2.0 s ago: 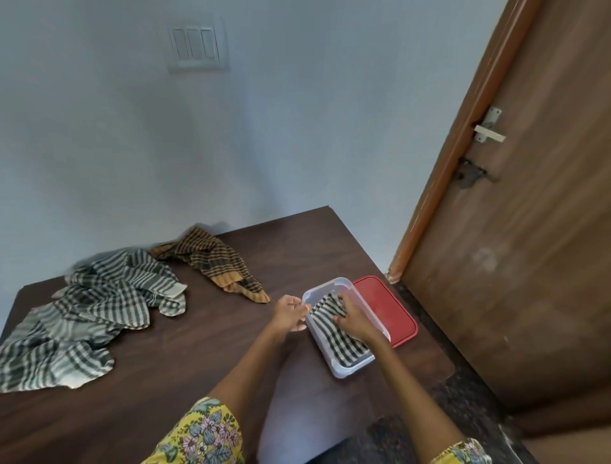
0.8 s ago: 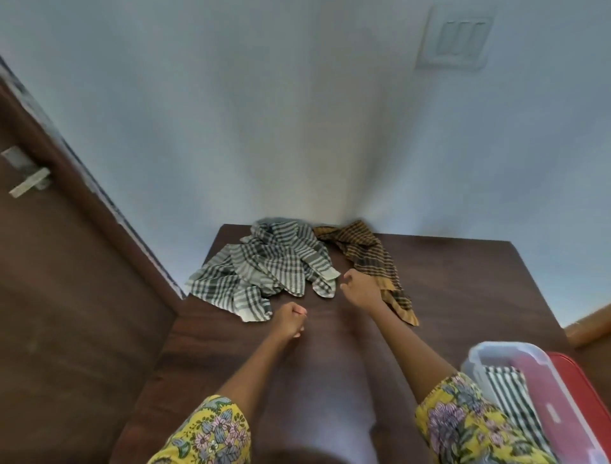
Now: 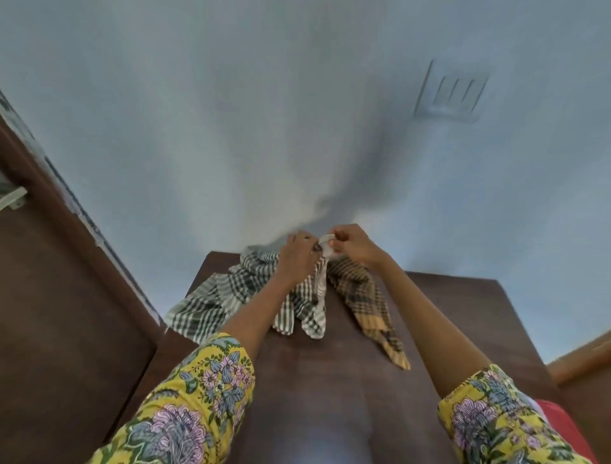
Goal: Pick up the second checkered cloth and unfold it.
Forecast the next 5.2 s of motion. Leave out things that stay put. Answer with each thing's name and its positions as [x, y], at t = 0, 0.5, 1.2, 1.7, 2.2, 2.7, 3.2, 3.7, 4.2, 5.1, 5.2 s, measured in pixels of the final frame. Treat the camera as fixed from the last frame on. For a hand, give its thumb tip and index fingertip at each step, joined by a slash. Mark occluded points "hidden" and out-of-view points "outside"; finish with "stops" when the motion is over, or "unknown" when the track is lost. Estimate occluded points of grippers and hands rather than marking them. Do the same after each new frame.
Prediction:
black and white checkered cloth: [301, 287] [380, 235] [355, 273] [364, 248] [359, 261] [352, 252] [414, 289] [387, 274] [377, 277] [341, 287] [336, 284]
left hand: [317, 251]/[315, 242] [354, 227]/[331, 221] [363, 195]/[355, 186] [344, 227]/[341, 219] [276, 243]/[274, 250] [238, 218]/[234, 218] [271, 253]/[272, 251] [356, 281]/[344, 273] [304, 281]/[308, 287] [353, 196]/[344, 197] [339, 203]/[332, 200]
right hand: [333, 245]/[328, 248] [498, 152]/[482, 140] [393, 208]/[395, 186] [410, 114]/[422, 131] [492, 105]/[494, 105] [552, 89]/[554, 92] [498, 106]/[506, 108] [495, 69]/[501, 73] [515, 94]/[526, 97] [366, 232]/[383, 233] [365, 229]/[379, 230]

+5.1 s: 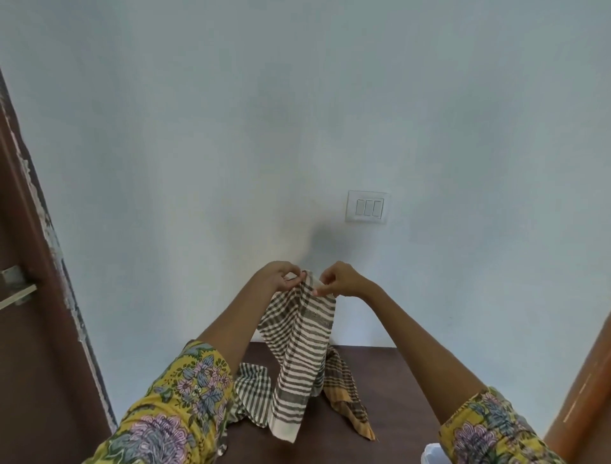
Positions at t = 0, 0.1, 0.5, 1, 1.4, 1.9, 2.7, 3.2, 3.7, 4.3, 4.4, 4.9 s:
black and white checkered cloth: [301, 344] [296, 342] [317, 367] [281, 362] [276, 329] [283, 330] [304, 324] [328, 325] [298, 352] [303, 417] [325, 420] [328, 443]
left hand: [303, 271]/[299, 274] [295, 277]/[290, 276] [272, 311]/[274, 314] [235, 292]/[235, 292] [227, 273]/[233, 271] [225, 269]/[224, 273] [258, 267]/[254, 262] [281, 271]/[279, 269] [236, 282]/[239, 281] [285, 323]/[287, 322] [289, 340]/[289, 335] [270, 445]/[273, 443]
right hand: [312, 295]/[324, 295] [311, 292]/[321, 293] [304, 289]/[305, 288] [329, 300]/[329, 296] [320, 288]/[321, 290] [330, 275]/[335, 274] [364, 270]/[361, 273] [386, 279]/[383, 275] [335, 321]/[328, 320] [373, 353]/[376, 353] [383, 357]/[382, 355] outside/[379, 461]

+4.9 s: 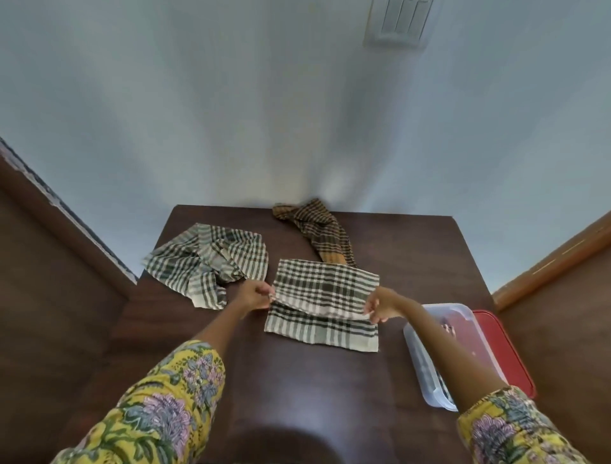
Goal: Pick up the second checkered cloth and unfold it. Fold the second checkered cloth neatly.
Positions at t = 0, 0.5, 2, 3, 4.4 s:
black and white checkered cloth: [323, 301] [322, 307] [319, 321] [319, 323] [339, 223]
left hand: [266, 303]/[270, 300] [263, 319]/[270, 314] [313, 322]/[316, 309] [281, 287]/[264, 280] [280, 177]/[294, 186]
right hand: [375, 321]/[369, 315] [372, 335]/[365, 333] [318, 311]/[323, 298] [357, 296]/[365, 283] [383, 195]/[381, 190]

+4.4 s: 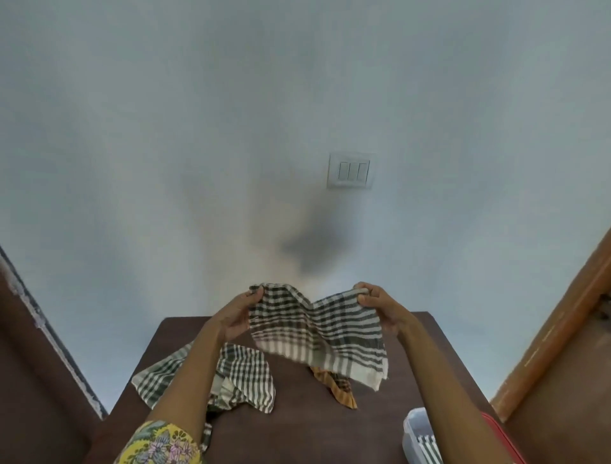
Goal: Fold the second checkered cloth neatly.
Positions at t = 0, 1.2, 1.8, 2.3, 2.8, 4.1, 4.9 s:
black and white checkered cloth: [320, 328] [301, 348] [288, 351] [273, 359] [299, 375] [309, 426] outside
orange and black checkered cloth: [334, 385] [334, 385] [334, 385] [334, 385] [334, 385] [334, 385] [316, 362]
left hand: [267, 290]/[279, 296] [307, 316]/[312, 319] [273, 316]/[279, 325] [259, 318]/[258, 325] [272, 357]/[278, 353] [288, 425]/[275, 408] [274, 430]/[269, 422]
right hand: [352, 301]/[351, 297] [310, 325]/[322, 295] [304, 340]/[312, 327] [297, 349]/[310, 337] [313, 357]/[312, 343] [335, 405]/[327, 388] [324, 410]/[317, 409]

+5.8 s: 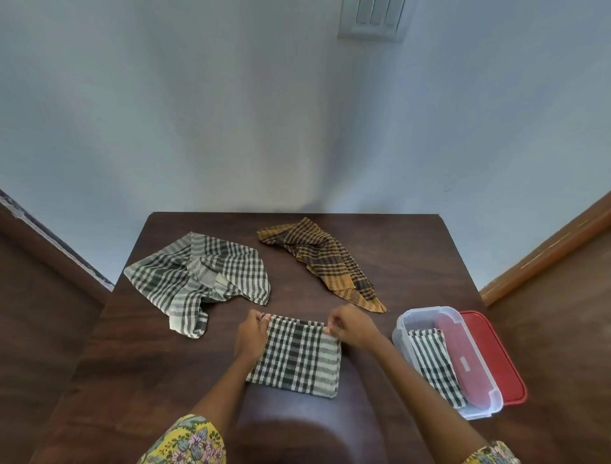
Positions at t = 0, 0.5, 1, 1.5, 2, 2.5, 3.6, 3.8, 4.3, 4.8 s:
black and white checkered cloth: [297, 355] [293, 341] [307, 355] [314, 340] [308, 351] [298, 354] [307, 328] [315, 346] [313, 338] [343, 337]
left hand: [265, 315]/[264, 322] [302, 351]/[298, 315] [288, 317]/[281, 312] [296, 321]/[298, 312] [288, 343]/[292, 340] [294, 325]/[286, 317] [311, 347]/[311, 335] [309, 351]/[303, 345] [315, 348]/[290, 315] [343, 323]/[340, 318]
right hand: [327, 327]/[332, 331] [286, 352]/[292, 324] [322, 329]/[357, 305] [337, 324]/[341, 319] [348, 362]/[336, 358] [318, 377]/[315, 369] [314, 325]/[317, 322] [340, 344]/[341, 326] [318, 346]/[330, 321] [339, 333]/[339, 314]

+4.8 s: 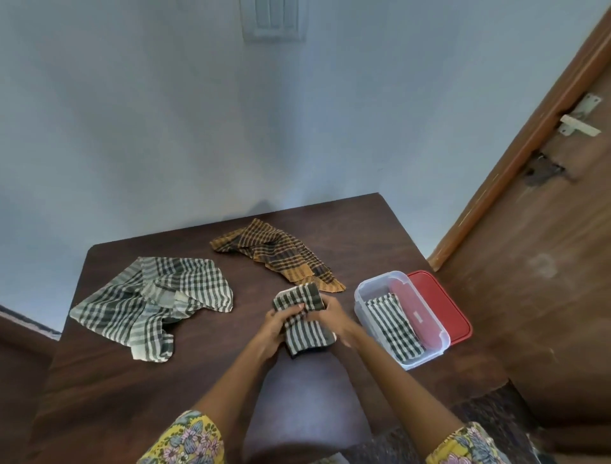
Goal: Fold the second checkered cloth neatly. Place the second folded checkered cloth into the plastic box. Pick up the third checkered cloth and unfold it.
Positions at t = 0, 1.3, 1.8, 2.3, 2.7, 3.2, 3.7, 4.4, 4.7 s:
black and white checkered cloth: [305, 320] [403, 329] [403, 323] [394, 311] [397, 328] hidden hidden hidden hidden
black and white checkered cloth: [151, 301] [151, 301] [151, 301] [151, 301] [151, 301] [157, 296] [160, 279] [152, 287] [157, 264]
left hand: [304, 309]/[303, 305] [380, 309]/[378, 314] [399, 344]/[388, 305] [410, 338]/[393, 305] [343, 265]/[340, 268] [174, 315]/[161, 305] [143, 316]/[137, 317] [138, 261]/[134, 258] [117, 194]/[117, 195]
right hand: [303, 318]/[300, 301] [407, 314]/[405, 285] [400, 349]/[394, 297] [396, 320]/[394, 301] [351, 258]/[353, 255] [177, 306]/[179, 302] [193, 280]/[198, 251] [153, 268]/[174, 258] [116, 227]/[136, 218]

